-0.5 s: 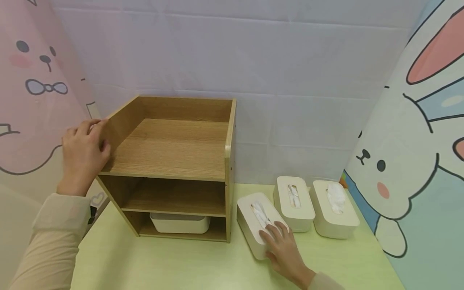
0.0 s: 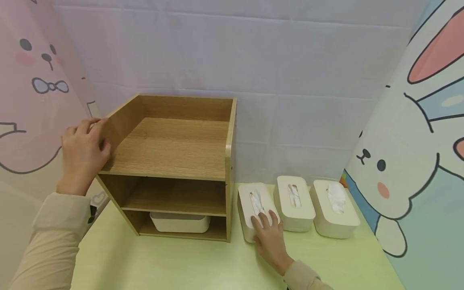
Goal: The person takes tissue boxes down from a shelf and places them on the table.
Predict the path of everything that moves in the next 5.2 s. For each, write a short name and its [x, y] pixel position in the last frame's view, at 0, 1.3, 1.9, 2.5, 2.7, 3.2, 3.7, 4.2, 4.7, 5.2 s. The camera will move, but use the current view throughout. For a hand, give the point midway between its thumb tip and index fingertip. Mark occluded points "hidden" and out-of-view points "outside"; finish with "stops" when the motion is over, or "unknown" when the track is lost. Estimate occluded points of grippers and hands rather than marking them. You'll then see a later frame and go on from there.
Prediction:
cream tissue box: [258, 210] [256, 197] stops
right hand: [252, 228] [247, 212] [244, 225] [226, 253] [217, 258] [198, 254] [189, 239] [189, 228] [192, 223] [194, 225]

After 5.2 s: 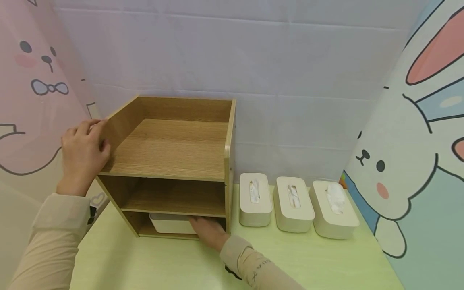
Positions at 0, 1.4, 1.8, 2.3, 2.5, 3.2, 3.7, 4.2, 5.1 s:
cream tissue box: [179, 222] [182, 227] [182, 228] [184, 232] [185, 235] [195, 254] [214, 265] [246, 265] hidden
right hand: [193, 226] [196, 232] [197, 234] [202, 239] [203, 243] [213, 264] [227, 284] [257, 287] unknown

